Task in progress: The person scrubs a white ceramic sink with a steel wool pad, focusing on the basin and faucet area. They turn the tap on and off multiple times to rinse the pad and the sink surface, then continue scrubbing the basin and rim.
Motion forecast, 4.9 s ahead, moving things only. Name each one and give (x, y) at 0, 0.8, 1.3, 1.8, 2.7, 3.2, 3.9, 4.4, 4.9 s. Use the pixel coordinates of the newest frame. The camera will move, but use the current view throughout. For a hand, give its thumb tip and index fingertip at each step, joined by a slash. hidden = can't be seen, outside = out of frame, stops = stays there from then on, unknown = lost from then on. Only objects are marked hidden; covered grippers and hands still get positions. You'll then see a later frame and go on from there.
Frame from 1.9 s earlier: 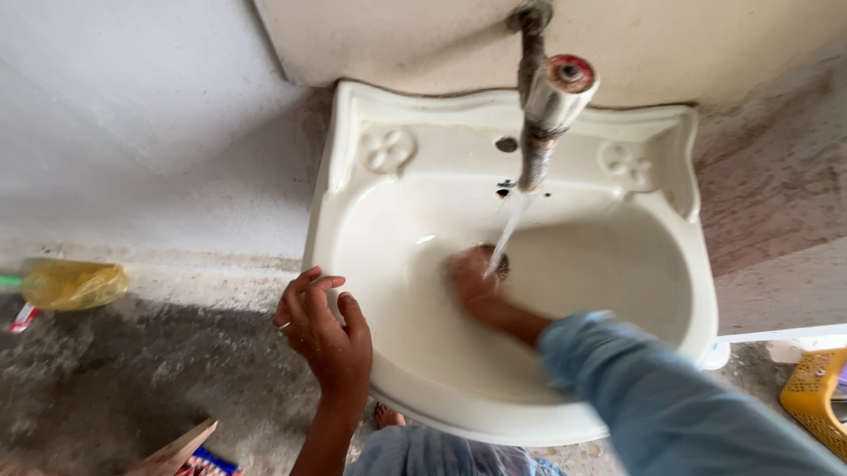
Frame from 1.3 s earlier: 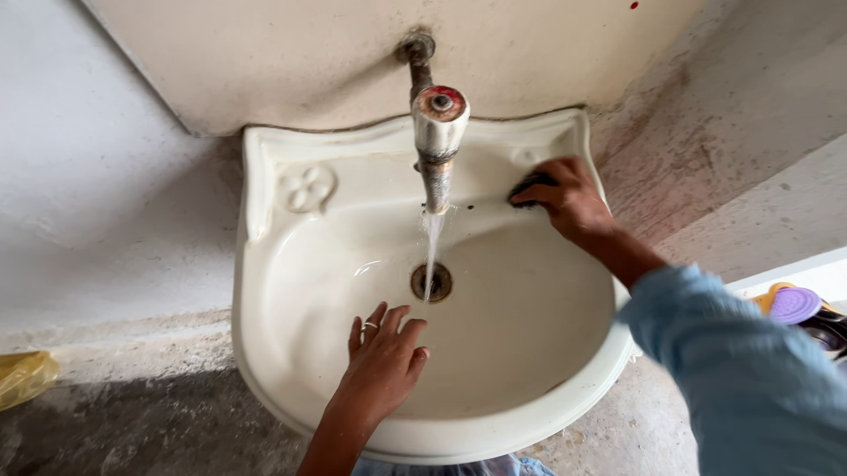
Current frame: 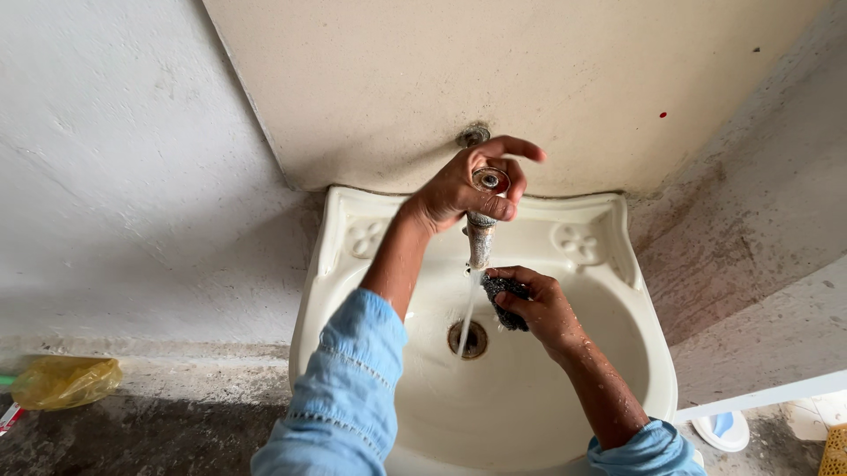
steel wool pad: (506, 297) (520, 302) (552, 281) (549, 249) (523, 219) (510, 204) (575, 225) (625, 264) (620, 282)
chrome tap knob with red top: (488, 186) (484, 189) (483, 185) (487, 189) (470, 190) stops
left hand: (516, 214)/(533, 163) (516, 193)/(490, 153) (508, 208)/(523, 161) (516, 207)/(523, 160) (495, 233)/(455, 183) (380, 380)/(375, 360) (376, 388)/(362, 361) (348, 391)/(357, 372) (348, 387)/(356, 375)
right hand: (498, 296)/(490, 277) (514, 300)/(507, 281) (547, 284)/(542, 262) (547, 258)/(546, 237) (436, 231)/(434, 217) (520, 222)/(517, 202) (567, 244)/(564, 224) (634, 269)/(625, 257) (623, 295)/(613, 276)

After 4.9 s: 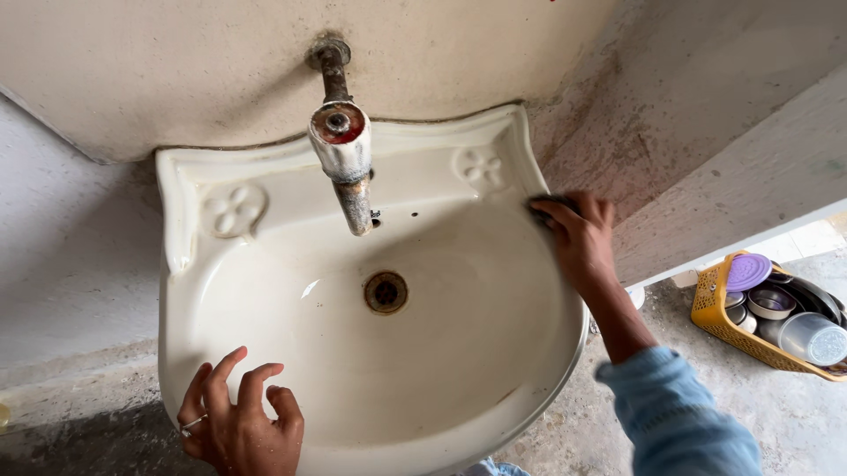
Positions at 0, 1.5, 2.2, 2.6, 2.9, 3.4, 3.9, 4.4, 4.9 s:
steel wool pad: (547, 210) (576, 261) (452, 386) (545, 340) (328, 441) (452, 257) (410, 384) (380, 285) (402, 249)
chrome tap knob with red top: (340, 135) (340, 135) (340, 135) (340, 135) (340, 135) (340, 135) (340, 135) (356, 151) (346, 162)
left hand: (269, 398)/(276, 382) (276, 390)/(277, 383) (269, 390)/(261, 371) (267, 387)/(270, 375) (195, 403)/(197, 398) (215, 375)/(178, 365) (226, 385)/(195, 368) (333, 75)/(386, 122) (302, 205)/(328, 172)
right hand: (551, 224)/(539, 206) (565, 274)/(561, 259) (458, 389)/(457, 375) (545, 364)/(532, 342) (333, 472)/(318, 441) (415, 278)/(405, 257) (403, 393)/(380, 372) (387, 305)/(379, 257) (384, 274)/(382, 236)

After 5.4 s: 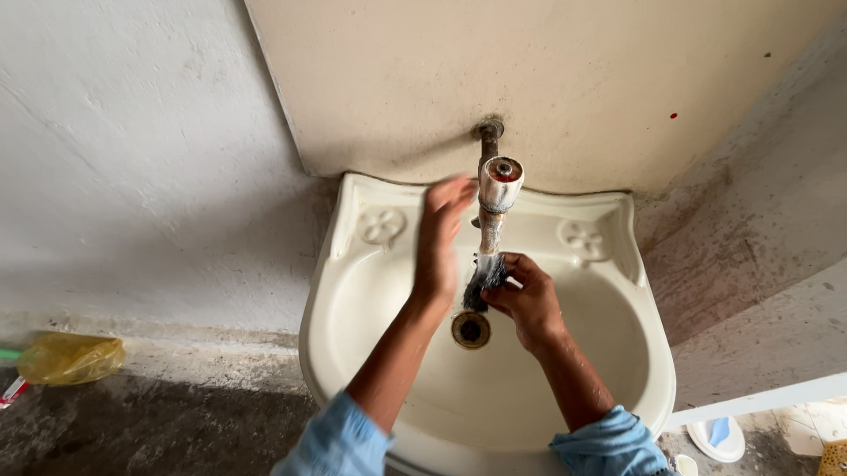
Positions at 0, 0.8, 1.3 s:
left hand: (459, 206)/(470, 190) (553, 176)/(518, 166) (540, 185)/(505, 145)
right hand: (487, 294)/(490, 261) (503, 289)/(508, 253) (509, 277)/(519, 247)

